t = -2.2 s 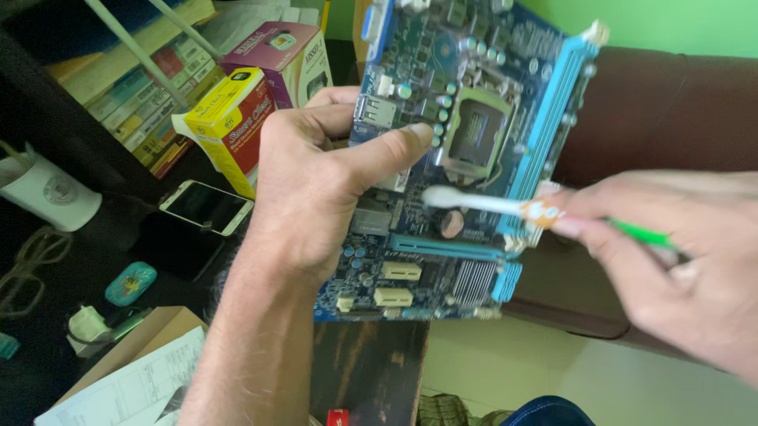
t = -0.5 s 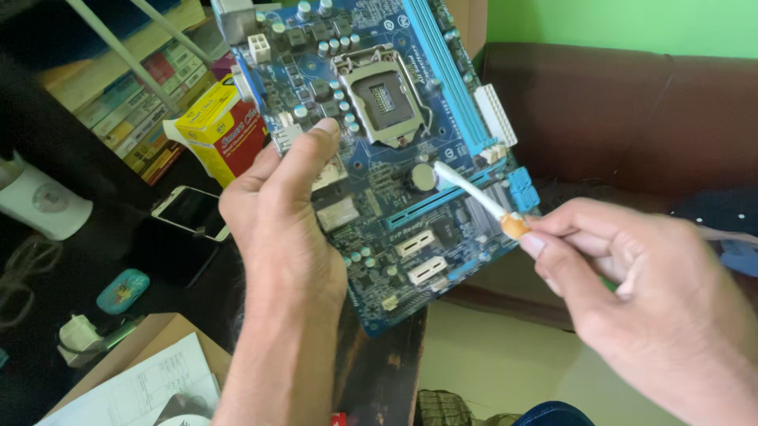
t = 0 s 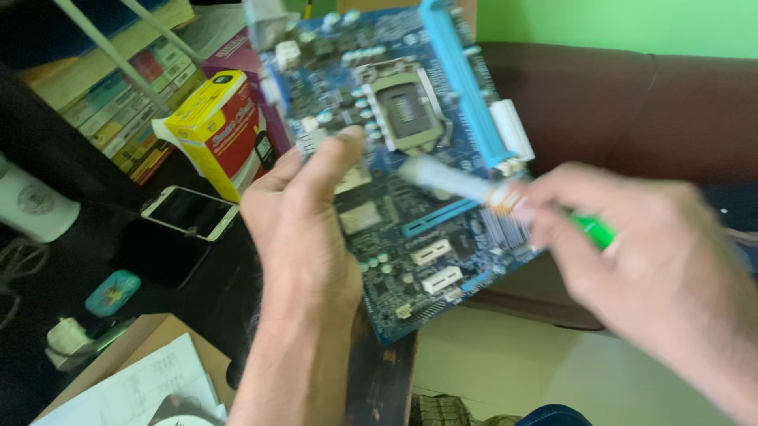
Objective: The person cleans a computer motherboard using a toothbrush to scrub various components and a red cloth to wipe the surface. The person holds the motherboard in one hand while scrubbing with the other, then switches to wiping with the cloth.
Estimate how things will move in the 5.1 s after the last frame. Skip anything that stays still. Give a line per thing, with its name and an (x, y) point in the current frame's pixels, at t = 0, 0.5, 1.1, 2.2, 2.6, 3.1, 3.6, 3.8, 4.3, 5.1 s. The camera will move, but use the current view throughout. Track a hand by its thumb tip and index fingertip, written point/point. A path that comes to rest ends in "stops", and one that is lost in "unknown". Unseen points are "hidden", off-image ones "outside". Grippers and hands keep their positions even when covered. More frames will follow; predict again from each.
blue computer motherboard: (403, 166) (425, 171) (421, 169) (412, 171) (416, 166) (406, 168) (403, 172) (406, 174) (435, 179) (437, 202)
white and green toothbrush: (507, 200) (533, 190) (532, 190) (478, 239) (525, 198) (498, 212) (513, 206) (496, 221) (502, 197) (550, 165)
left hand: (350, 143)/(353, 129) (353, 138)/(362, 140) (361, 144)/(372, 139) (358, 146)/(367, 131) (359, 138)/(367, 125) (346, 143)/(358, 141) (344, 147)/(359, 144) (344, 147)/(360, 144) (370, 146)/(381, 141) (383, 160)/(400, 157)
right hand: (551, 204)/(536, 185) (555, 212)/(541, 191) (551, 215)/(546, 195) (508, 254)/(501, 234) (543, 230)/(537, 212) (512, 234)/(510, 214) (534, 232)/(531, 217) (523, 237)/(521, 223) (539, 215)/(527, 198) (570, 178)/(565, 165)

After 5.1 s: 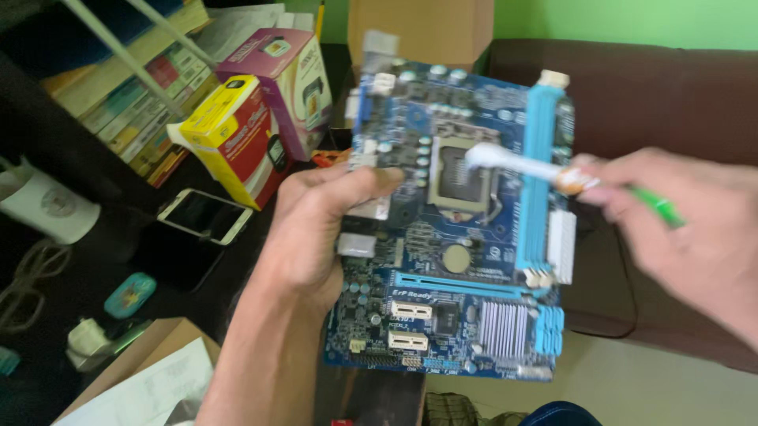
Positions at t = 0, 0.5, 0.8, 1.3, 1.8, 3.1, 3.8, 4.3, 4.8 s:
blue computer motherboard: (448, 222) (469, 229) (465, 231) (463, 236) (461, 222) (456, 237) (464, 226) (467, 224) (467, 219)
white and green toothbrush: (572, 181) (603, 153) (584, 157) (587, 167) (583, 170) (550, 187) (538, 181) (530, 183) (506, 210)
left hand: (390, 179)/(409, 173) (403, 183)/(423, 176) (407, 188)/(425, 179) (410, 192)/(426, 183) (388, 176)/(407, 175) (392, 206)/(410, 189) (406, 199)/(414, 184) (416, 194)/(421, 179) (410, 182)/(419, 171)
right hand: (594, 196)/(589, 182) (626, 155)/(613, 149) (618, 165)/(609, 154) (606, 171)/(605, 162) (603, 186)/(601, 170) (568, 209)/(567, 194) (557, 200)/(558, 191) (545, 205)/(546, 198) (532, 231)/(525, 215)

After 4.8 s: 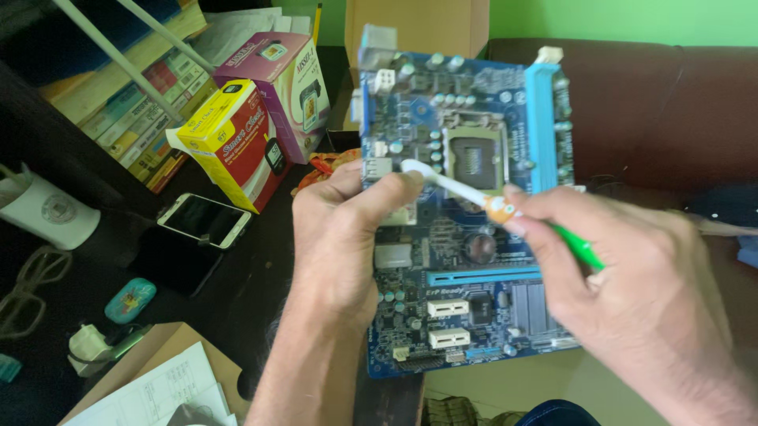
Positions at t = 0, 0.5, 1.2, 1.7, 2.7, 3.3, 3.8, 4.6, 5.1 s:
blue computer motherboard: (464, 219) (482, 213) (482, 230) (463, 272) (436, 284) (446, 284) (442, 249) (430, 271) (433, 269)
white and green toothbrush: (502, 209) (651, 135) (590, 138) (643, 142) (698, 111) (592, 177) (566, 166) (548, 182) (563, 147)
left hand: (408, 184)/(417, 172) (399, 194)/(414, 172) (426, 209)/(436, 191) (440, 253)/(447, 236) (402, 262)/(414, 249) (422, 262)/(429, 246) (404, 218)/(414, 205) (392, 246)/(402, 229) (389, 242)/(400, 229)
right hand: (528, 229)/(521, 214) (662, 149)/(664, 108) (631, 147)/(616, 129) (668, 119)/(645, 122) (651, 167)/(623, 161) (624, 179)/(595, 168) (592, 173)/(575, 153) (574, 183)/(560, 164) (592, 155)/(576, 135)

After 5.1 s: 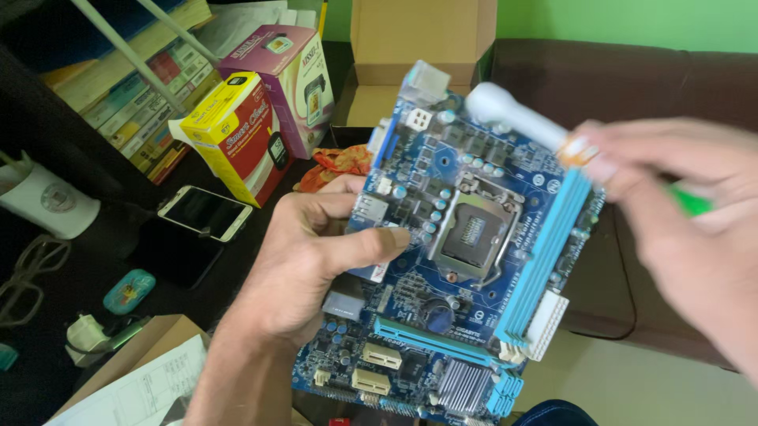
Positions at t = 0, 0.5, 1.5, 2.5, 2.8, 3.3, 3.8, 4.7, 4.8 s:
blue computer motherboard: (441, 272) (442, 267) (447, 255) (437, 279) (435, 267) (422, 243) (436, 233) (411, 226) (407, 221)
white and green toothbrush: (577, 150) (545, 176) (555, 151) (600, 177) (609, 166) (589, 155) (496, 221) (511, 201) (545, 180)
left hand: (397, 244)/(407, 230) (408, 239)/(415, 221) (417, 228)/(422, 215) (372, 249)/(378, 217) (383, 242)/(383, 223) (387, 230)/(383, 214) (400, 224)/(393, 204) (384, 211)/(379, 192) (376, 210)/(371, 191)
right hand: (607, 160)/(591, 138) (573, 180)/(554, 164) (571, 161)/(556, 134) (519, 223)/(525, 176) (522, 215)/(527, 161) (557, 180)/(571, 149) (489, 237)/(496, 214) (506, 212)/(506, 200) (527, 188)/(520, 174)

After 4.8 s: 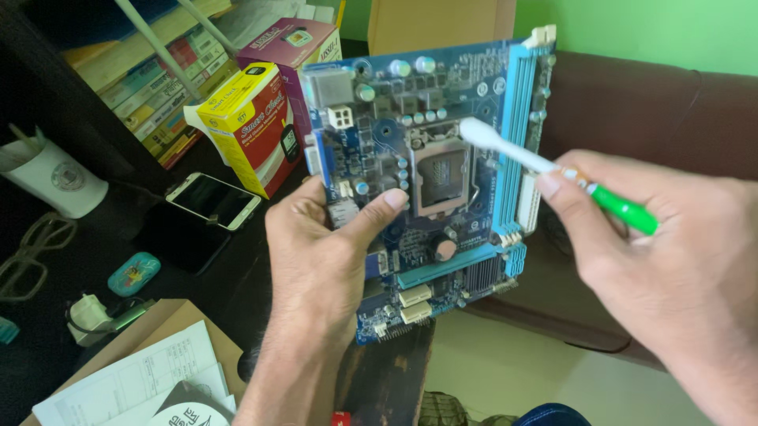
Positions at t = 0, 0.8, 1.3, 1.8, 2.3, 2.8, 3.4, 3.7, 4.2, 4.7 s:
blue computer motherboard: (429, 213) (443, 215) (446, 206) (408, 182) (393, 174) (425, 173) (413, 177) (425, 182) (402, 156) (437, 167)
white and green toothbrush: (568, 179) (507, 202) (529, 184) (509, 171) (477, 225) (485, 169) (485, 181) (495, 175) (492, 171) (514, 163)
left hand: (399, 201)/(394, 182) (424, 208)/(414, 189) (424, 194)/(419, 170) (386, 164)/(375, 149) (376, 148)/(369, 144) (403, 145)/(391, 134) (389, 153)/(383, 144) (409, 158)/(400, 146) (387, 131)/(379, 118) (424, 158)/(415, 143)
right hand: (551, 185)/(544, 172) (495, 220)/(501, 200) (514, 191)/(515, 178) (495, 182)/(497, 166) (471, 243)/(475, 216) (484, 187)/(479, 159) (479, 202)/(469, 192) (491, 200)/(487, 181) (485, 180)/(481, 182) (504, 174)/(503, 157)

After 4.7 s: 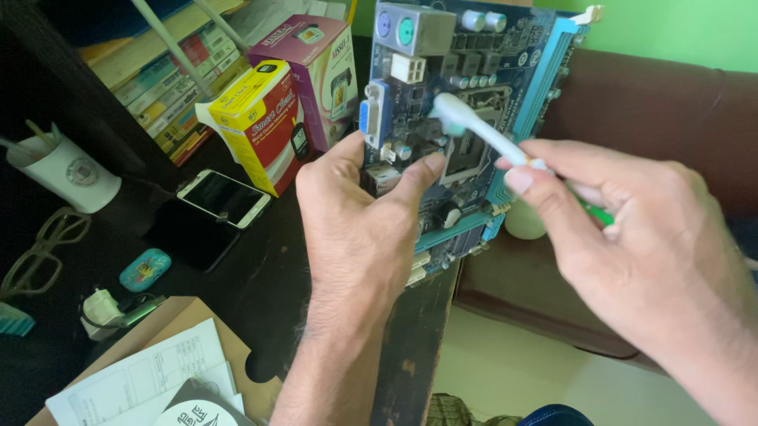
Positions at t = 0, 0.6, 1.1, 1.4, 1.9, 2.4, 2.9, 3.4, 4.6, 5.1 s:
blue computer motherboard: (452, 172) (454, 179) (429, 166) (456, 172) (465, 169) (459, 168) (457, 155) (434, 157) (496, 160) (518, 151)
white and green toothbrush: (533, 168) (526, 190) (496, 231) (515, 191) (553, 203) (567, 203) (540, 206) (507, 238) (520, 178) (546, 174)
left hand: (439, 162)/(429, 146) (440, 162)/(430, 150) (401, 136)/(393, 123) (430, 146)/(420, 131) (402, 143)/(400, 131) (394, 147)/(388, 134) (384, 141)/(380, 132) (361, 149)/(373, 140) (432, 146)/(437, 133) (458, 135)/(463, 128)
right hand: (522, 180)/(521, 161) (508, 203)/(523, 164) (483, 244)/(496, 217) (500, 208)/(510, 179) (555, 218)/(563, 220) (559, 235)/(586, 257) (537, 237)/(558, 258) (504, 258)/(529, 289) (542, 187)/(523, 173) (575, 171)/(549, 170)

